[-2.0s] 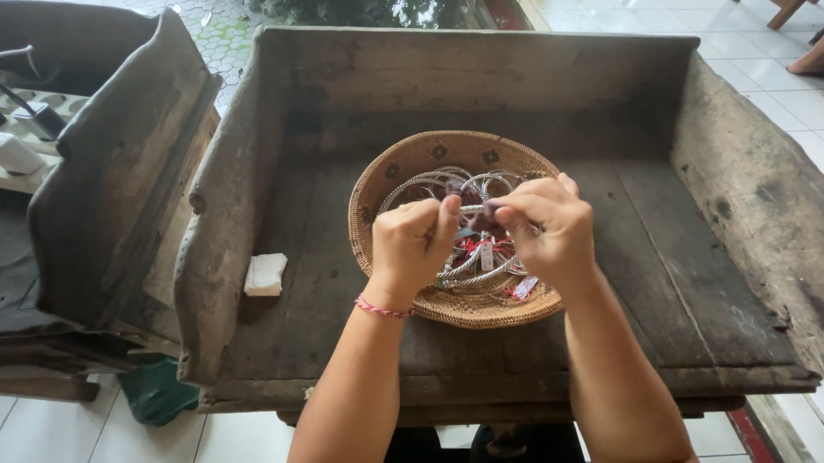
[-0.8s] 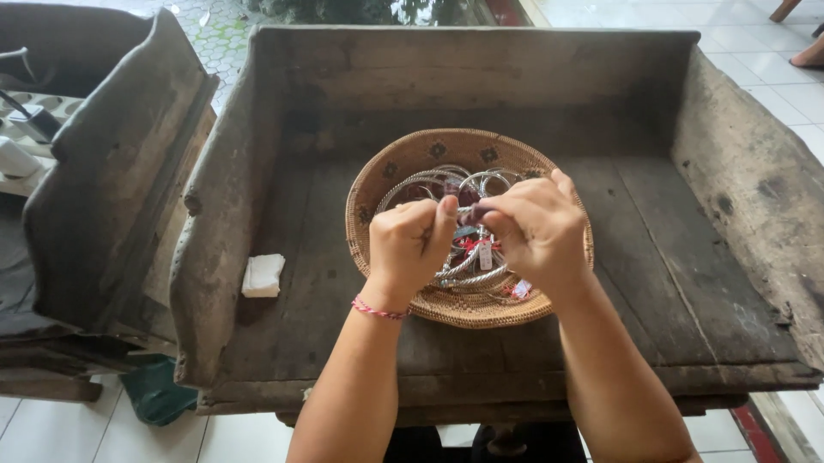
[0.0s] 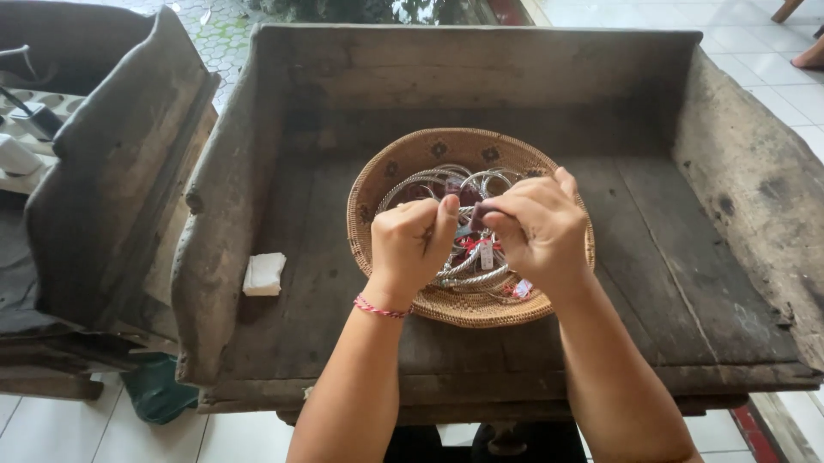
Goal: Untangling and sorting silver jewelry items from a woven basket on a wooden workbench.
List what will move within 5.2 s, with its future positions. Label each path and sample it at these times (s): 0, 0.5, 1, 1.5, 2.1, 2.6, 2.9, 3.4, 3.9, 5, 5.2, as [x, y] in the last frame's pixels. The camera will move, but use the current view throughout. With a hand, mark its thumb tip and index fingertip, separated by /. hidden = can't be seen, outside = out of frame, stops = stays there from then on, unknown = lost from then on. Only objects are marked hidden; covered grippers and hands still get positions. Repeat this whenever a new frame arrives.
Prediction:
twisted silver bangle: [466, 211] [469, 208] [468, 204] [466, 200] [476, 190] [470, 207] [466, 212] [471, 209] [476, 213] [467, 209] [475, 205]
small purple polishing cloth: [482, 215] [486, 213] [496, 210] [499, 212] [519, 194] [486, 208] [475, 210] [488, 211] [502, 231] [476, 208] [495, 214]
left hand: [450, 202]/[436, 243] [456, 204]/[437, 240] [443, 196]/[427, 238] [433, 188]/[426, 233] [426, 185]/[436, 218] [455, 199]/[445, 237] stops
right hand: [484, 215]/[485, 207] [490, 203]/[488, 208] [503, 202]/[503, 208] [501, 208]/[500, 207] [523, 193]/[519, 197] [490, 208]/[489, 202] [476, 213]/[476, 207] [492, 206]/[490, 210] [506, 214]/[495, 227] [479, 213]/[479, 203] [506, 212]/[496, 204]

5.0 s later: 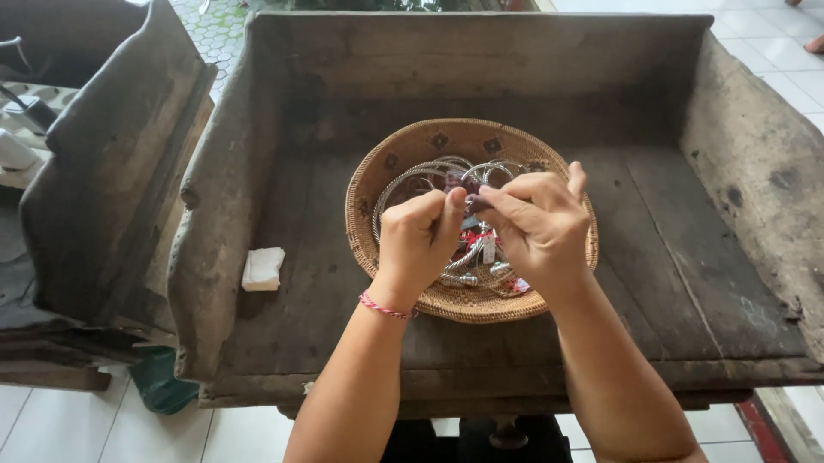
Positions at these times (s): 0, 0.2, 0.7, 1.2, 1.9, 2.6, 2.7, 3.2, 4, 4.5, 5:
twisted silver bangle: [469, 205] [477, 200] [477, 202] [480, 198] [493, 218] [478, 211] [477, 207] [477, 199] [472, 198] [475, 198] [482, 200]
small purple polishing cloth: [478, 203] [498, 209] [501, 213] [503, 198] [521, 239] [484, 206] [483, 205] [498, 206] [491, 200] [493, 198] [508, 204]
left hand: [457, 194]/[444, 234] [454, 193]/[442, 233] [457, 195]/[443, 233] [455, 193]/[442, 233] [474, 207]/[453, 242] [467, 196]/[452, 235] [466, 199]/[449, 235] [457, 193]/[441, 232] [451, 189]/[443, 230] [455, 193]/[445, 234] [462, 195]/[445, 234]
right hand: [481, 208]/[481, 197] [509, 207]/[499, 199] [512, 195]/[504, 210] [511, 193]/[508, 200] [515, 221]/[508, 246] [481, 215]/[483, 201] [483, 211]/[483, 199] [505, 200]/[502, 198] [490, 198]/[492, 192] [494, 195]/[494, 190] [515, 188]/[515, 211]

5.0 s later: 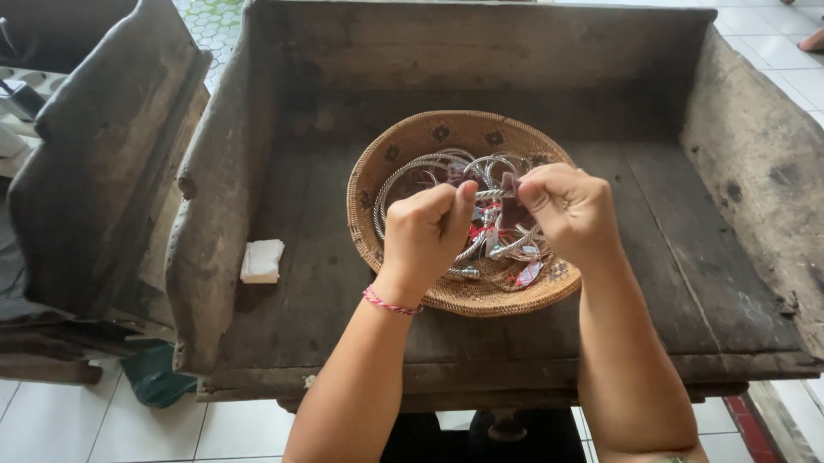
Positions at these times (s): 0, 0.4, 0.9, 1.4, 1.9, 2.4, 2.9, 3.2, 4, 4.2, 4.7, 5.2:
twisted silver bangle: [488, 194] [500, 208] [490, 196] [477, 192] [476, 196] [480, 202] [479, 189] [476, 196] [481, 187] [484, 192] [482, 192] [472, 205]
small purple polishing cloth: [512, 199] [524, 222] [513, 203] [494, 192] [489, 194] [490, 197] [498, 192] [490, 197] [504, 195] [503, 198] [520, 206] [483, 200]
left hand: [467, 189]/[450, 229] [479, 201]/[462, 235] [465, 189]/[449, 230] [461, 184]/[449, 225] [465, 187]/[452, 225] [470, 190]/[454, 229] [463, 187]/[448, 224] [464, 187]/[450, 227] [457, 184]/[446, 224] [463, 187]/[449, 225] [450, 185]/[447, 223] [460, 188]/[453, 230]
right hand: [520, 183]/[519, 206] [529, 198]/[523, 222] [519, 198]/[513, 198] [498, 194]/[497, 186] [486, 199]/[485, 184] [489, 204]/[491, 190] [506, 189]/[505, 182] [491, 200]/[493, 190] [510, 192]/[511, 185] [509, 194]/[507, 191] [522, 186]/[516, 210] [493, 199]/[491, 191]

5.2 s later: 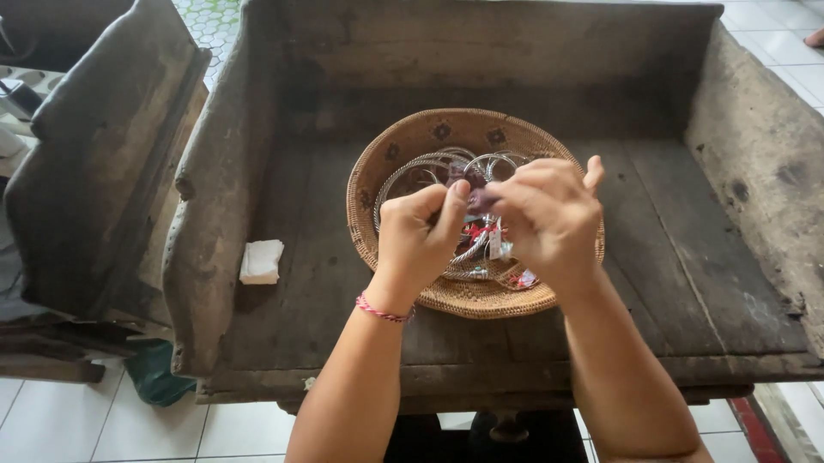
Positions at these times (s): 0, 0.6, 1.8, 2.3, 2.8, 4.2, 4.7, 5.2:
twisted silver bangle: [471, 205] [488, 207] [489, 206] [490, 207] [489, 195] [492, 204] [487, 184] [487, 194]
small purple polishing cloth: [483, 199] [507, 223] [494, 198] [494, 199] [511, 197] [494, 198] [521, 190] [511, 192]
left hand: [459, 187]/[451, 231] [469, 196]/[455, 236] [474, 195]/[472, 230] [473, 192]/[472, 228] [466, 189]/[463, 225] [478, 198]/[474, 231] [454, 181]/[457, 220] [465, 189]/[462, 231]
right hand: [492, 199]/[491, 190] [518, 199]/[511, 218] [492, 204]/[491, 196] [497, 195]/[495, 195] [525, 180]/[523, 191] [492, 200]/[493, 198] [529, 179]/[528, 186] [518, 183]/[517, 178]

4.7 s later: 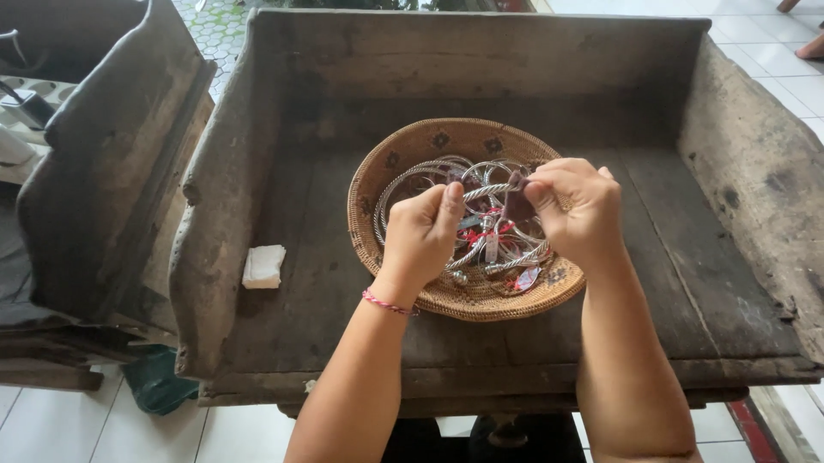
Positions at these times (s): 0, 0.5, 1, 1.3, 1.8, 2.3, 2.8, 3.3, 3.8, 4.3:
twisted silver bangle: [485, 190] [485, 199] [486, 200] [486, 195] [489, 199] [494, 212] [486, 205] [482, 197] stops
small purple polishing cloth: [519, 195] [509, 198] [504, 197] [512, 194] [513, 190] [514, 220] [508, 211] [500, 194] [509, 189] [507, 189]
left hand: [453, 187]/[457, 224] [464, 194]/[461, 235] [465, 196]/[460, 235] [460, 195]/[454, 234] [462, 195]/[458, 237] [471, 202]/[461, 245] [464, 198]/[452, 241] [460, 194]/[454, 233] stops
right hand: [526, 185]/[525, 192] [515, 188]/[515, 184] [510, 191]/[511, 189] [518, 186]/[521, 185] [521, 192]/[519, 190] [520, 210]/[516, 210] [510, 206]/[510, 203] [507, 193]/[500, 187] [515, 191]/[513, 182] [511, 194]/[511, 186]

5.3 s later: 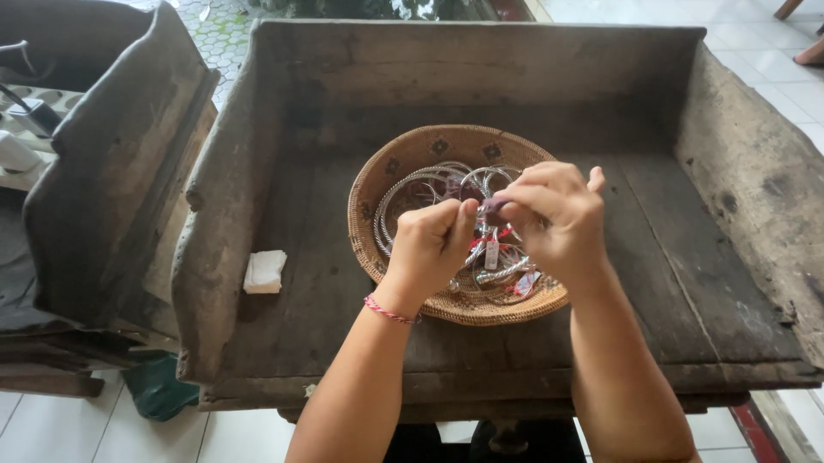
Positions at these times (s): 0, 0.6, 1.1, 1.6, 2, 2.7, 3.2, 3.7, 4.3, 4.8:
twisted silver bangle: [483, 212] [485, 200] [485, 210] [483, 207] [476, 205] [424, 223] [479, 221] [483, 205] [480, 189] [483, 184]
small purple polishing cloth: [494, 210] [511, 195] [496, 208] [501, 208] [520, 234] [441, 254] [484, 199] [504, 192] [524, 162] [553, 148]
left hand: [471, 204]/[458, 245] [460, 198]/[452, 238] [470, 202]/[457, 242] [463, 201]/[456, 241] [427, 185]/[437, 222] [413, 173]/[420, 161] [487, 218]/[497, 210] [462, 201]/[471, 211] [436, 189]/[445, 206] [428, 185]/[439, 212]
right hand: [499, 207]/[500, 199] [517, 192]/[518, 193] [498, 208]/[499, 203] [509, 201]/[504, 200] [527, 226]/[515, 241] [443, 266]/[450, 260] [493, 213]/[489, 200] [515, 194]/[511, 190] [528, 181]/[532, 173] [558, 155]/[559, 151]

